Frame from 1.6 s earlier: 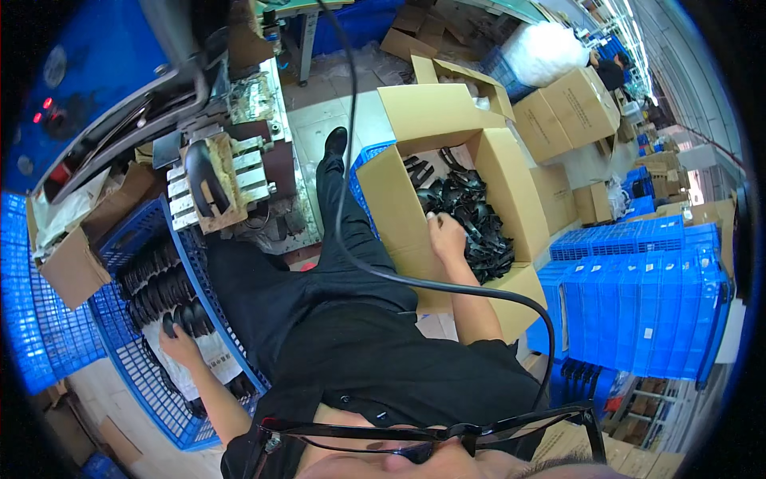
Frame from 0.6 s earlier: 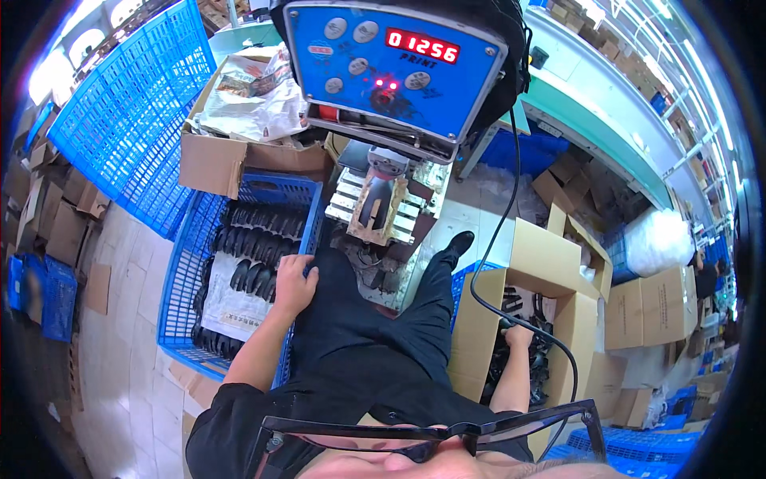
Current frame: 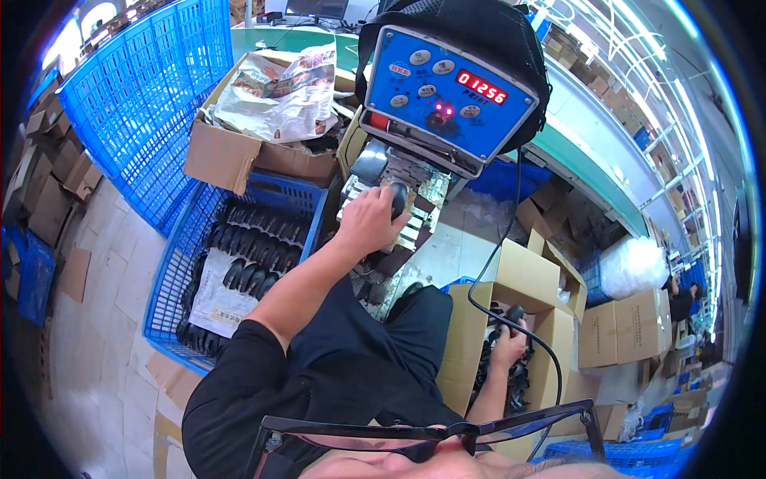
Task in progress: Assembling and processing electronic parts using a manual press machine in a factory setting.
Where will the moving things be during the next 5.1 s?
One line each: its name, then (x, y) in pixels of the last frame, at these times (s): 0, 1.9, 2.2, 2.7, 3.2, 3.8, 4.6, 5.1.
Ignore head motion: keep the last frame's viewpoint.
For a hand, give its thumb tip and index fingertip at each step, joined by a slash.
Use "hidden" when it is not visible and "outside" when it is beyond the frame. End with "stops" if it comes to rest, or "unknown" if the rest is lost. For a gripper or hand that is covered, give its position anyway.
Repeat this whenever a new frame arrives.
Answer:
black plastic mouse shell: (396, 199) (227, 268) stops
black plastic mouse shell: (513, 317) (392, 208) stops
black plastic mouse shell: hidden hidden hidden hidden (517, 351) (380, 318) (410, 321) hidden
left hand: (404, 214)/(388, 196) (236, 267)/(228, 266) (294, 241)/(288, 229) (433, 212)/(428, 175) (439, 239)/(441, 216) (384, 334)/(374, 333) (303, 388)/(423, 352) (241, 377)/(500, 334)
right hand: (505, 329)/(518, 320) (483, 355)/(488, 353) (493, 355)/(501, 349) (512, 357)/(522, 354) (522, 352)/(529, 348) (400, 317)/(406, 301) (426, 320)/(420, 316) (426, 321)/(421, 317)

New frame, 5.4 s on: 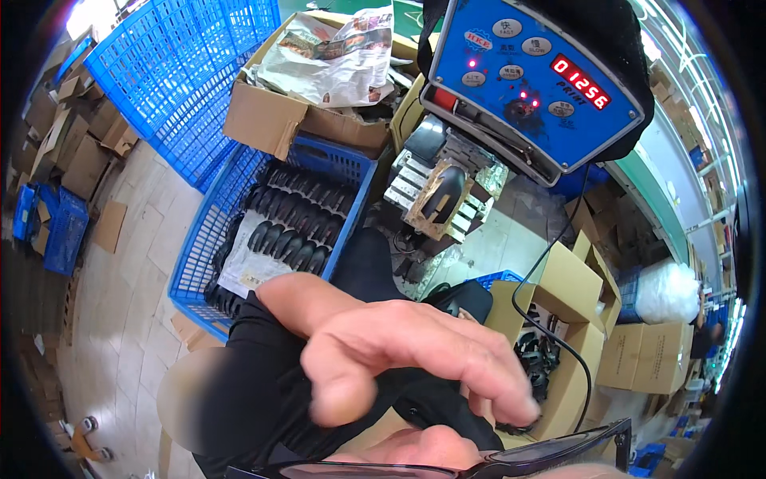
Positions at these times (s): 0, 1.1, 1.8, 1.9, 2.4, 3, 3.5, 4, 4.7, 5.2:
black plastic mouse shell: (444, 194) (444, 194) (444, 194) (449, 190) (403, 191) (235, 232) (251, 224) (252, 232) stops
black plastic mouse shell: hidden (441, 317) (442, 304) (453, 291) (457, 200) (445, 196) stops
black plastic mouse shell: hidden hidden hidden hidden hidden hidden hidden hidden (538, 359) (467, 315)
left hand: (264, 416)/(516, 414) (435, 284)/(417, 309) (449, 215)/(438, 191) (456, 208)/(442, 188) (407, 213)/(388, 204) (243, 241)/(231, 241) (255, 233)/(246, 226) (278, 245)/(275, 241) (317, 237)/(315, 238) (403, 286)/(405, 277)
right hand: (460, 313)/(457, 308) (458, 315)/(457, 307) (446, 310)/(453, 296) (454, 297)/(464, 282) (459, 207)/(470, 191) (507, 286)/(517, 273) (510, 356)/(514, 355) (511, 361)/(518, 359) (542, 365)/(553, 361) (476, 333)/(486, 318)

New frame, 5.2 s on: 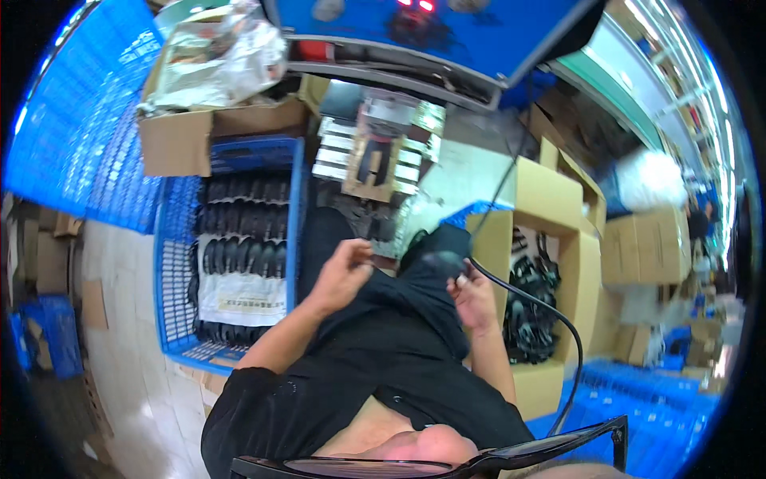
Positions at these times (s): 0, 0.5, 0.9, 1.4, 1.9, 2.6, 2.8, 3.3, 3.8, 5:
black plastic mouse shell: (376, 157) (376, 157) (377, 136) (309, 162) (236, 249) (194, 249) (197, 248) (195, 257) hidden hidden
black plastic mouse shell: (444, 265) (381, 254) (417, 186) (369, 145) (366, 147) (366, 154) (366, 154) (366, 154) (366, 154) (374, 147)
left hand: (365, 259)/(365, 248) (381, 249)/(382, 222) (394, 155)/(369, 142) (317, 182)/(297, 184) (244, 251)/(234, 257) (200, 255)/(189, 255) (205, 256)/(193, 254) (214, 262)/(207, 258) (273, 249)/(267, 242) (377, 169)/(372, 144)
right hand: (460, 279)/(466, 259) (398, 263)/(398, 249) (424, 200)/(424, 191) (381, 159)/(397, 132) (382, 158)/(383, 131) (514, 240)/(524, 227) (526, 280)/(533, 272) (514, 288)/(517, 292) (521, 254)/(529, 246) (428, 193)/(433, 174)

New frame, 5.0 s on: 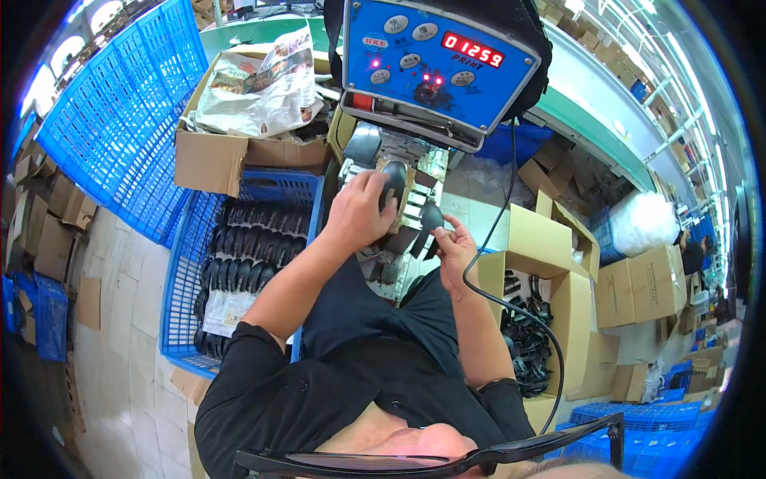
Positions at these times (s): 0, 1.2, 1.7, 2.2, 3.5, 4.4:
black plastic mouse shell: (393, 184) (276, 291) (302, 319) (302, 317) hidden hidden
black plastic mouse shell: (429, 225) (417, 188) (417, 188) (417, 188) (398, 181) (270, 257)
black plastic mouse shell: hidden hidden hidden hidden (432, 223) (391, 189)
left hand: (394, 203)/(392, 182) (283, 300)/(270, 302) (303, 324)/(295, 323) (299, 326)/(297, 323) (406, 198)/(385, 185) (275, 265)/(261, 267)
right hand: (433, 229)/(439, 214) (511, 285)/(518, 277) (498, 328)/(498, 327) (503, 335)/(514, 335) (438, 226)/(444, 212) (446, 220)/(453, 206)

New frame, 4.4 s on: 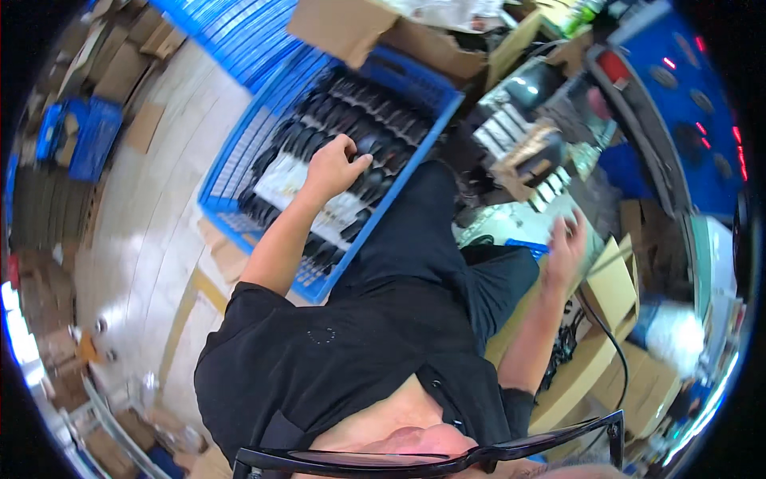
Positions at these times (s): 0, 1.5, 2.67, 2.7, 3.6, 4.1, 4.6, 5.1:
black plastic mouse shell: (361, 147) hidden hidden hidden hidden (347, 217) stops
black plastic mouse shell: (541, 160) (541, 160) (541, 160) (545, 157) (387, 151) (333, 206) (342, 203) hidden
black plastic mouse shell: hidden hidden (539, 226) (543, 224) (540, 162) stops
left hand: (368, 161)/(350, 155) (394, 186)/(388, 185) (537, 210)/(516, 195) (543, 202)/(523, 184) (395, 161)/(375, 154) (335, 216)/(323, 206) (343, 206)/(330, 200) (352, 200)/(344, 198)
right hand: (562, 219)/(573, 209) (569, 325)/(575, 319) (537, 241)/(544, 230) (540, 238)/(547, 227) (544, 192)/(555, 182) (549, 333)/(556, 332) (526, 339)/(533, 339) (532, 351)/(535, 353)

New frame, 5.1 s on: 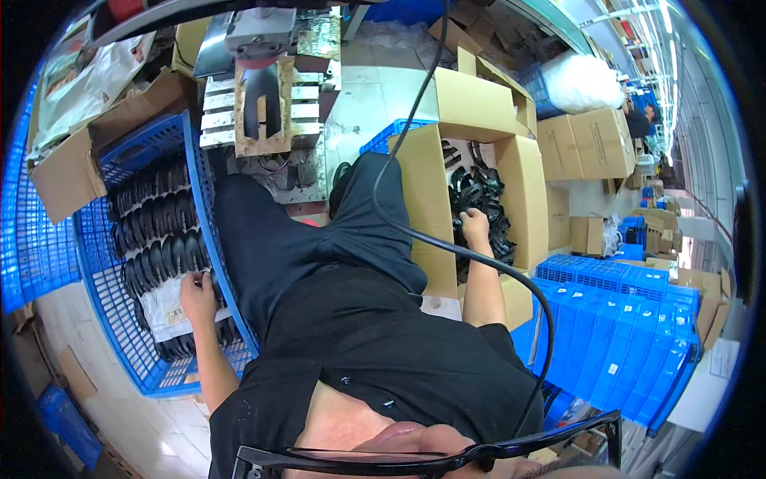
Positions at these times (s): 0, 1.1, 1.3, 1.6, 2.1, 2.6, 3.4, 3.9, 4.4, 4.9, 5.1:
black plastic mouse shell: (262, 101) (262, 101) (259, 83) (254, 67) (173, 194) (192, 297) hidden hidden hidden hidden hidden
black plastic mouse shell: (464, 206) (302, 166) (311, 135) (305, 104) (252, 101) (252, 101) (252, 101) (252, 101) (252, 101) (252, 101) (257, 79)
black plastic mouse shell: hidden hidden hidden hidden hidden hidden hidden hidden (463, 220) (395, 164) (341, 140)
left hand: (205, 275)/(200, 279) (303, 186)/(285, 187) (278, 104)/(246, 96) (268, 81)/(235, 82) (186, 207)/(168, 218) (203, 300)/(190, 305) (213, 276)/(206, 279) (205, 265)/(200, 266) (192, 243)/(186, 242) (265, 128)/(230, 112) (280, 91)/(248, 87)
right hand: (461, 212)/(465, 210) (313, 173)/(314, 139) (317, 139)/(326, 108) (310, 102)/(322, 75) (288, 98)/(303, 74) (463, 184)/(469, 176) (438, 193)/(437, 191) (464, 204)/(470, 195) (469, 230)/(466, 227) (411, 172)/(410, 172) (357, 158)/(357, 155)

